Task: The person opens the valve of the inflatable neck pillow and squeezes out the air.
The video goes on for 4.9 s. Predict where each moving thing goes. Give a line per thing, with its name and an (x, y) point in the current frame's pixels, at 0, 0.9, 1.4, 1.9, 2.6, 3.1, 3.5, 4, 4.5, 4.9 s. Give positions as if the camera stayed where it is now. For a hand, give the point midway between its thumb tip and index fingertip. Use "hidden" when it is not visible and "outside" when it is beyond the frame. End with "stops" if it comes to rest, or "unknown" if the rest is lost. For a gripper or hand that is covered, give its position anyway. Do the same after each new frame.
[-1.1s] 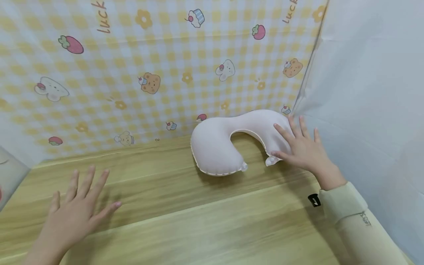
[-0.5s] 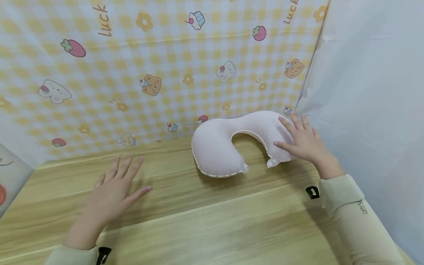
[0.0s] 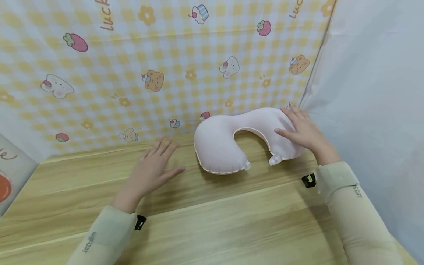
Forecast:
pale pink inflatable neck pillow: (244, 122) (246, 123) (245, 122) (244, 123) (240, 124) (236, 126) (232, 128) (226, 131) (221, 135) (216, 138)
left hand: (179, 156) (204, 138) (206, 140) unknown
right hand: (277, 118) (276, 112) (276, 115) (277, 120) (272, 123) (267, 126) (264, 128) (258, 131) (254, 136) (249, 140)

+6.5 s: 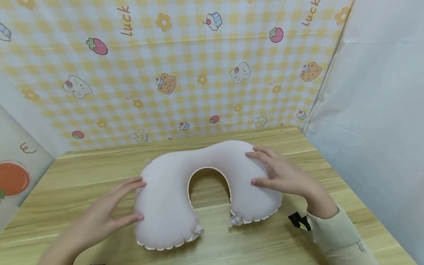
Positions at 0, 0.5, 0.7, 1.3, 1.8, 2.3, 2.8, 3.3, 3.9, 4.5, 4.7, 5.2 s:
left hand: (141, 203) (138, 208) (138, 208) (136, 200) (128, 188) (130, 173) (138, 160) (144, 158) (143, 160) (144, 163) stops
right hand: (246, 169) (247, 172) (248, 172) (249, 171) (247, 163) (231, 148) (204, 144) (182, 147) (166, 154) (157, 163) (155, 166) (155, 168)

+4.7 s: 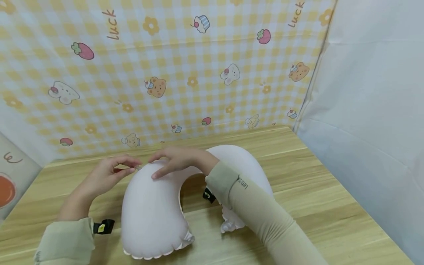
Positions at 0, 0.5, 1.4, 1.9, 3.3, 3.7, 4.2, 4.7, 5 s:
left hand: (134, 168) (134, 170) (135, 170) (135, 170) (135, 171) (133, 171) (132, 169) (137, 183) (144, 186)
right hand: (146, 171) (146, 172) (146, 172) (146, 172) (146, 172) (146, 172) (148, 174) (150, 176) (151, 178)

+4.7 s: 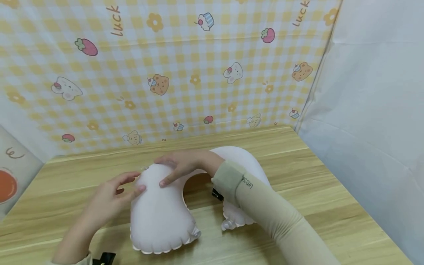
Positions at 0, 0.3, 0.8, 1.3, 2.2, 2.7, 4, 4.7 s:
left hand: (139, 181) (147, 184) (148, 187) (148, 188) (149, 189) (149, 191) (151, 194) (152, 196)

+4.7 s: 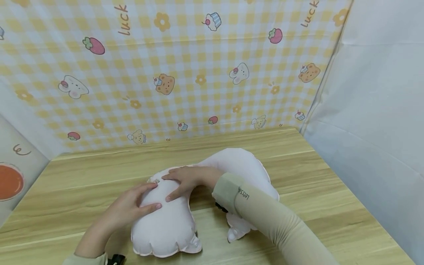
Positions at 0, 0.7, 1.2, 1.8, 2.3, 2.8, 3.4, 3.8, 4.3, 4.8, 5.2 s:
left hand: (156, 196) (149, 192) (156, 202) (158, 203) (159, 204) (160, 204) (161, 206) (161, 206) (161, 208) stops
right hand: (160, 189) (162, 180) (163, 183) (164, 187) (165, 188) (165, 190) (166, 191) stops

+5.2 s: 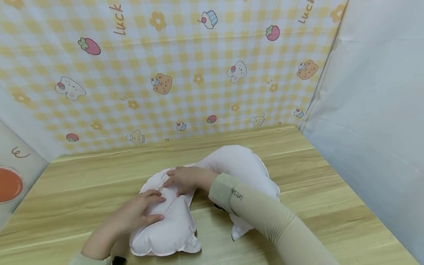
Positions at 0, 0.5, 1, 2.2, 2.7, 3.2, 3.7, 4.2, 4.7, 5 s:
left hand: (161, 211) (156, 208) (153, 222) (155, 230) (156, 231) (154, 230) (153, 231) (148, 215) (150, 218) (151, 218)
right hand: (166, 193) (166, 190) (169, 191) (170, 206) (169, 206) (169, 206) (169, 205) (168, 196) unknown

